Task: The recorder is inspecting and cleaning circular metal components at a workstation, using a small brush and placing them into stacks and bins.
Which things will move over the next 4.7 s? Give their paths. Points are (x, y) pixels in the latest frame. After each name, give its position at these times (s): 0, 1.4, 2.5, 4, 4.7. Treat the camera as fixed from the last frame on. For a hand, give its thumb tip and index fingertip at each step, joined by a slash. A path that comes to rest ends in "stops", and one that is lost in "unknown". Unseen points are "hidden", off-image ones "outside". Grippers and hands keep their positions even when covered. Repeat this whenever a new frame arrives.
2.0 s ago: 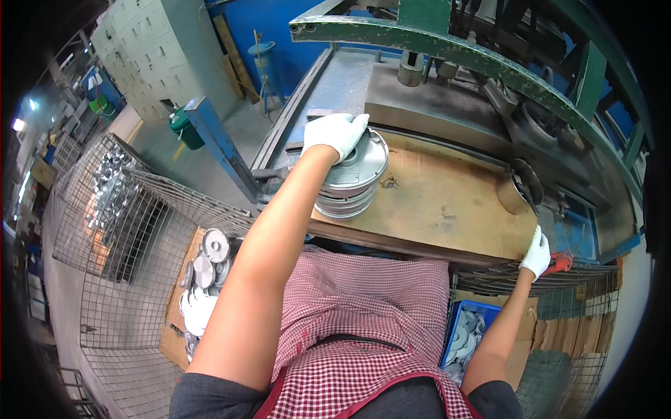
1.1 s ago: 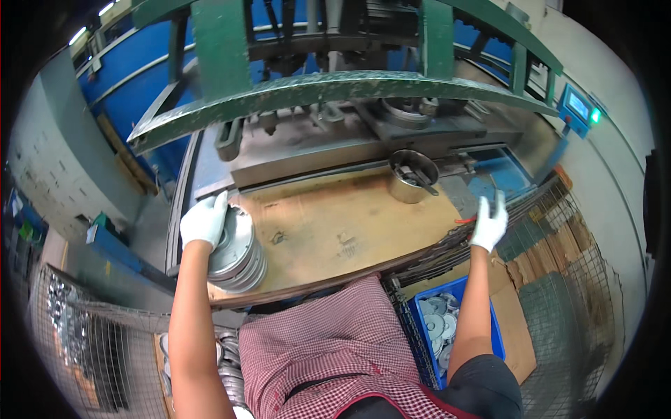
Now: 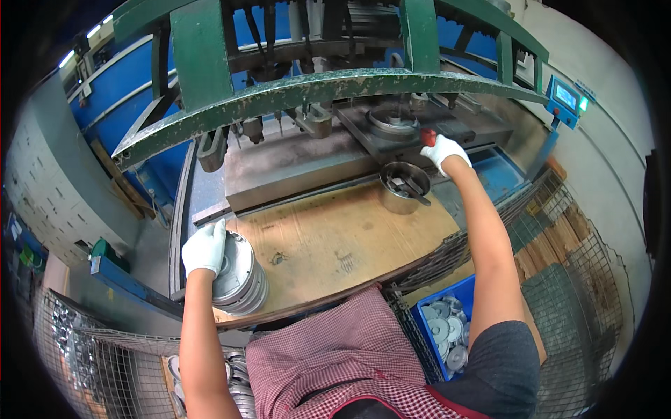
red air blow gun: (429, 137) (486, 220) (478, 222) (478, 222) (485, 221)
round metal cover: (394, 122) (394, 122) (269, 173) (317, 258) (317, 258)
round metal cover: (225, 264) (225, 264) (226, 265) (271, 149) (263, 152)
left hand: (220, 221)/(219, 232) (226, 220)/(223, 231) (227, 223)/(224, 232) (266, 164)/(260, 156) (305, 233)/(301, 220)
right hand: (424, 150)/(436, 145) (479, 224)/(497, 225) (272, 198)/(287, 192) (440, 218)/(442, 219) (474, 217)/(495, 216)

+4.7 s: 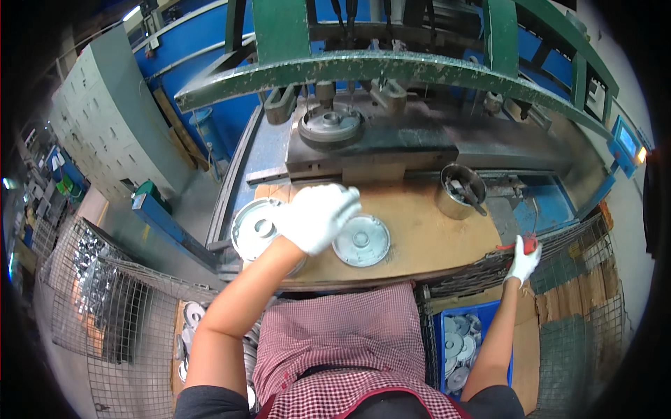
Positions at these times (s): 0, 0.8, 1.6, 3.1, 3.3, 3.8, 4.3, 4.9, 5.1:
red air blow gun: (529, 244) (391, 239) (430, 259) (516, 243) stops
round metal cover: (362, 241) (360, 237) (359, 238) (377, 289) (388, 297) (389, 309) (396, 306) (447, 288) (444, 280)
left hand: (355, 211)/(354, 197) (359, 270)/(342, 256) (357, 269)/(341, 258) (357, 324)/(348, 300) (364, 336)/(358, 308) (363, 351)/(356, 317) (368, 352)/(365, 307) (347, 281)/(341, 263) (346, 281)/(343, 264)
right hand: (520, 237)/(540, 241) (391, 248)/(406, 239) (428, 271)/(443, 261) (485, 268)/(490, 263) (453, 281)/(448, 275) (421, 314)/(415, 313) (430, 307)/(419, 307) (466, 302)/(461, 300) (468, 295)/(462, 287)

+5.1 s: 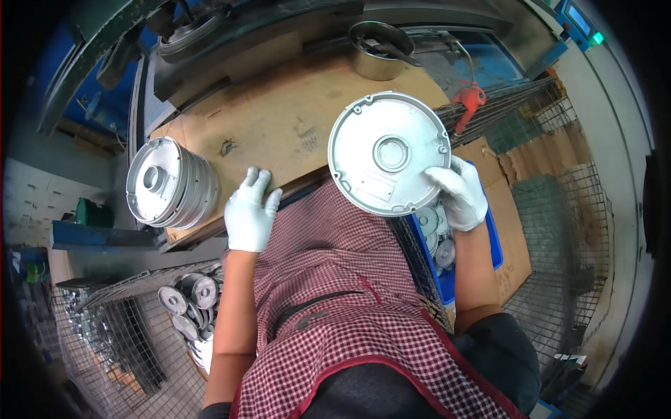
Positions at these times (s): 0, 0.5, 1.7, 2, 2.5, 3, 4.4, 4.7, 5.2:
round metal cover: (390, 154) (368, 162) (287, 147) (284, 148) (281, 146) (280, 148) (290, 159) (312, 164) (405, 195)
small dark brush: (396, 53) (396, 53) outside outside (400, 10) (391, 48) stops
left hand: (276, 192)/(264, 174) (275, 193)/(264, 175) (261, 156)/(240, 141) (263, 157)/(239, 140) (259, 154)/(236, 139) (257, 156)/(236, 141) (251, 171)/(231, 149) (266, 178)/(245, 152) (295, 223)/(282, 200)
right hand: (427, 167)/(417, 159) (417, 171)/(404, 163) outside outside (411, 9)/(419, 11) (406, 59)/(422, 45) (461, 100)/(478, 101) (426, 151)/(425, 148) (426, 193)/(414, 189)

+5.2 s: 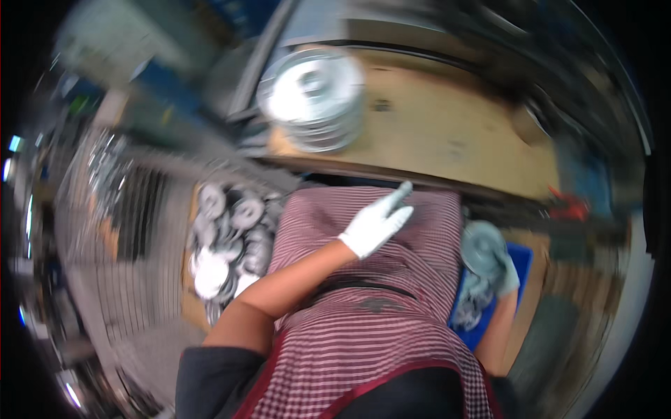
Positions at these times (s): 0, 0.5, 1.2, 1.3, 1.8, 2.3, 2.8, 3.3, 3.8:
round metal cover: hidden hidden (257, 261) (258, 257) (253, 277) (220, 169) (324, 31) (331, 69) (323, 72)
small dark brush: (563, 134) (563, 134) (563, 134) (563, 134) (563, 134) (563, 134) (563, 134) (562, 133) (604, 86)
left hand: (409, 212)/(405, 184) (269, 241)/(267, 240) (273, 247)/(248, 251) (272, 246)/(248, 252) (251, 266)/(240, 270) (166, 168)/(183, 146) (327, 77)/(358, 40) (320, 116)/(327, 96) (349, 62)/(335, 33)

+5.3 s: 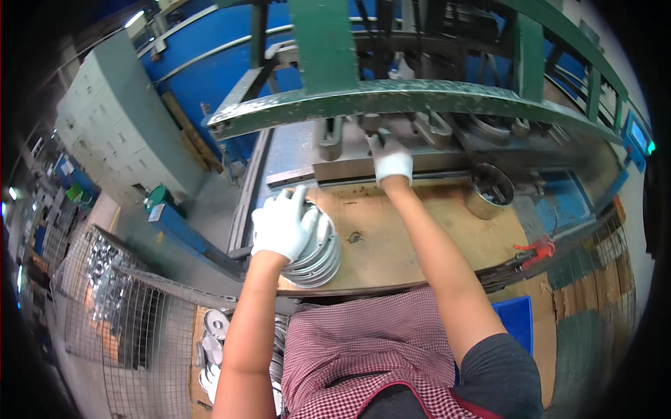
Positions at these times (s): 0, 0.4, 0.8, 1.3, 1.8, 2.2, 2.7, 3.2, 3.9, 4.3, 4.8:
red air blow gun: (541, 250) (541, 250) (541, 250) (541, 250) (541, 250) (541, 250) (541, 250) (548, 239) (519, 150) (491, 131) (490, 133)
small dark brush: (371, 134) (414, 151) (455, 170) (500, 195) (497, 201) stops
left hand: (315, 211)/(305, 190) (325, 211)/(313, 193) (321, 210)/(311, 202) (312, 204)/(305, 184) (298, 196)/(288, 181) (296, 198)/(290, 195) (321, 189)/(312, 191) (321, 188)/(312, 195) stops
right hand: (375, 140)/(383, 139) (413, 143)/(419, 139) (533, 199)/(534, 188) (506, 194)/(510, 191) (503, 211)/(517, 199) (513, 225)/(517, 223) (513, 230)/(516, 227) (535, 234)/(553, 227) (510, 159)/(523, 157) (482, 141)/(497, 138) (486, 145)/(500, 142)

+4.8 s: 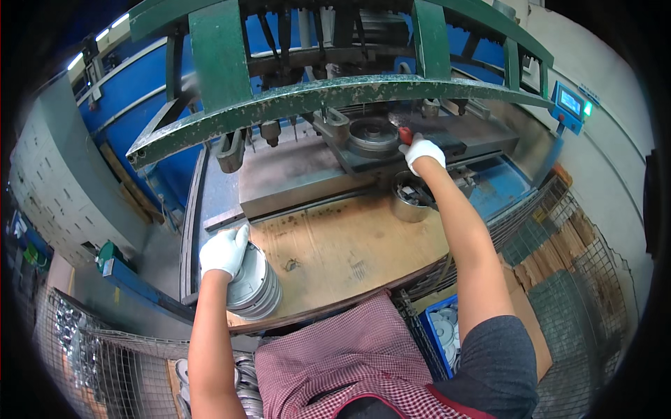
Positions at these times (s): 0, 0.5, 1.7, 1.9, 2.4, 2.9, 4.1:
red air blow gun: (405, 135) (486, 222) stops
round metal cover: (373, 133) (373, 133) (308, 205) (327, 267) stops
round metal cover: (238, 273) (238, 273) (238, 270) (231, 271) (238, 257) (283, 157) (278, 156)
left hand: (245, 229)/(240, 235) (245, 227)/(241, 233) (247, 227)/(242, 236) (229, 214)/(225, 214) (264, 281)/(251, 276) (287, 169)/(278, 166) (330, 307)/(309, 281)
right hand: (403, 148)/(417, 143) (478, 228)/(493, 223) (314, 236)/(323, 225) (339, 286)/(349, 280) (452, 222)/(459, 226) (447, 223)/(453, 238) (468, 225)/(481, 213)

